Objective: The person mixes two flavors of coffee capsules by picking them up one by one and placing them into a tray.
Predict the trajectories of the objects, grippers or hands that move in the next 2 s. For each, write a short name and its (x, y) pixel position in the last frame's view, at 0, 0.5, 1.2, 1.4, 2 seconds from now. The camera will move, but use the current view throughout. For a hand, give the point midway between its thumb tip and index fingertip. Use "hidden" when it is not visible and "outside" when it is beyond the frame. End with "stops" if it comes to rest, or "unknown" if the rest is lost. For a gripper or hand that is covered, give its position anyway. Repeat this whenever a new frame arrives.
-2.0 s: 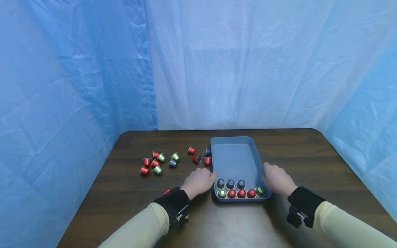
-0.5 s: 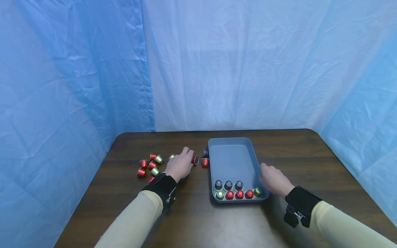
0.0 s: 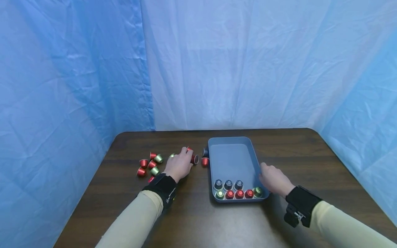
left hand: (191, 159) (193, 160) (195, 165) (196, 166) unknown

